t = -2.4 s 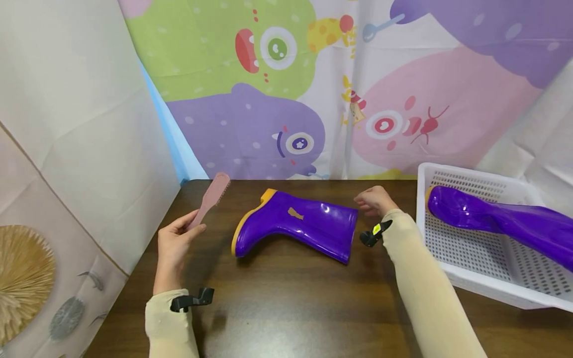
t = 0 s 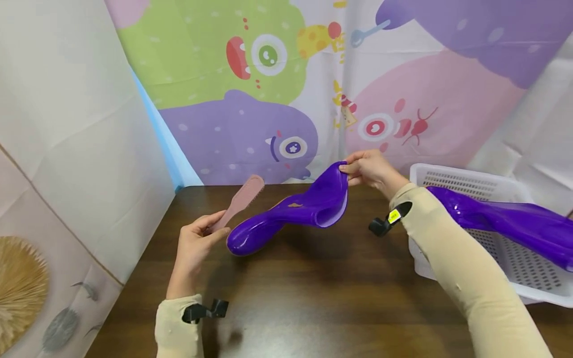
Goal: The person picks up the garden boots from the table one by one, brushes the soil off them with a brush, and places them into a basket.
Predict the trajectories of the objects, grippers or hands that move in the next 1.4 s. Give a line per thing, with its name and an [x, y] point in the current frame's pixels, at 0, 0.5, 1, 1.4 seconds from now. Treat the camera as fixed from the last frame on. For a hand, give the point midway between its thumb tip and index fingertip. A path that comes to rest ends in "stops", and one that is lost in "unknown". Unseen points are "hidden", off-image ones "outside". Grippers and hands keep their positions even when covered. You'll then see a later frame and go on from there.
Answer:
pink cleaning brush: [238, 203] [264, 195] [283, 199] [294, 202]
purple rubber boot: [294, 210] [311, 214] [330, 218] [339, 218]
brown soil clump: [295, 205] [308, 206] [317, 214] [324, 217]
left hand: [228, 218] [251, 210] [268, 212] [276, 215]
right hand: [337, 168] [340, 157] [348, 153] [355, 148]

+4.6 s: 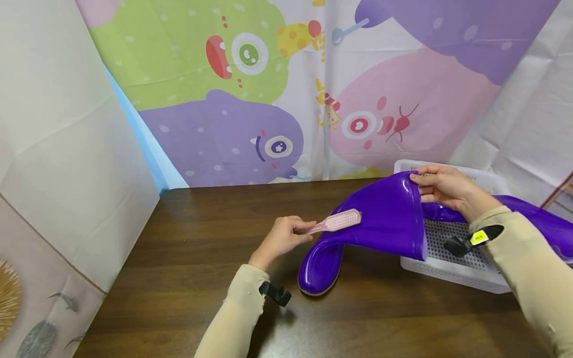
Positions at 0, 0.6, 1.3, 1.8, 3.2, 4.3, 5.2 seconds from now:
pink cleaning brush: [332, 224] [318, 225] [307, 211] [342, 213] [335, 224] [309, 226] [309, 206]
brown soil clump: hidden [349, 219] [349, 217] hidden hidden [338, 218] [338, 217]
left hand: [311, 228] [298, 228] [291, 218] [320, 221] [315, 226] [289, 227] [291, 211]

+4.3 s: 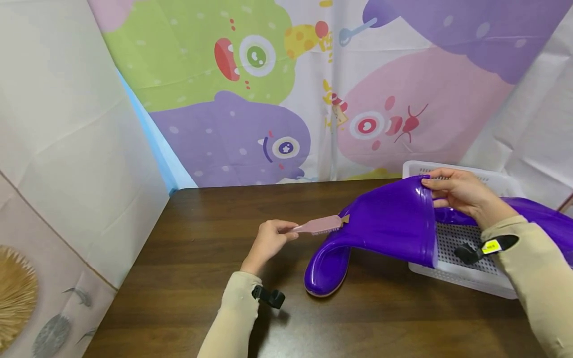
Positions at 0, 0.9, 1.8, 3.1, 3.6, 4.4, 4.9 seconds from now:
pink cleaning brush: [315, 227] [316, 207] [331, 219] [294, 229] [278, 223] [270, 213] [264, 211]
purple rubber boot: [372, 228] [372, 227] [371, 228] [371, 226] [371, 224] [364, 217] [350, 212]
brown soil clump: [345, 219] [345, 218] hidden hidden [318, 229] stops
left hand: [296, 228] [297, 211] [312, 221] [278, 229] [263, 229] [256, 223] [252, 222]
right hand: [415, 182] [418, 181] [414, 181] [417, 180] [415, 178] [393, 163] [367, 147]

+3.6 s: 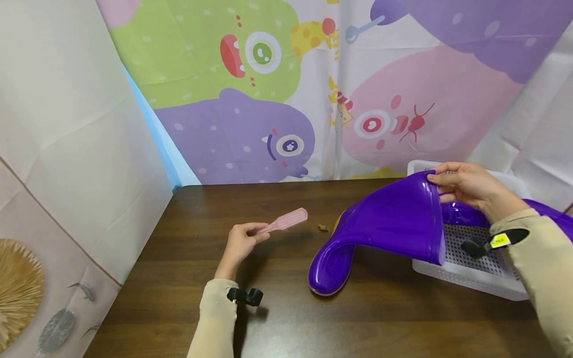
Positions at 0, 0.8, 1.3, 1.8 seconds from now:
pink cleaning brush: [282, 222] [274, 211] [268, 209] [265, 207]
purple rubber boot: [376, 224] [369, 217] [355, 211] [362, 197]
left hand: [267, 227] [260, 221] [255, 220] [251, 218]
right hand: [421, 178] [399, 162] [373, 146] [365, 131]

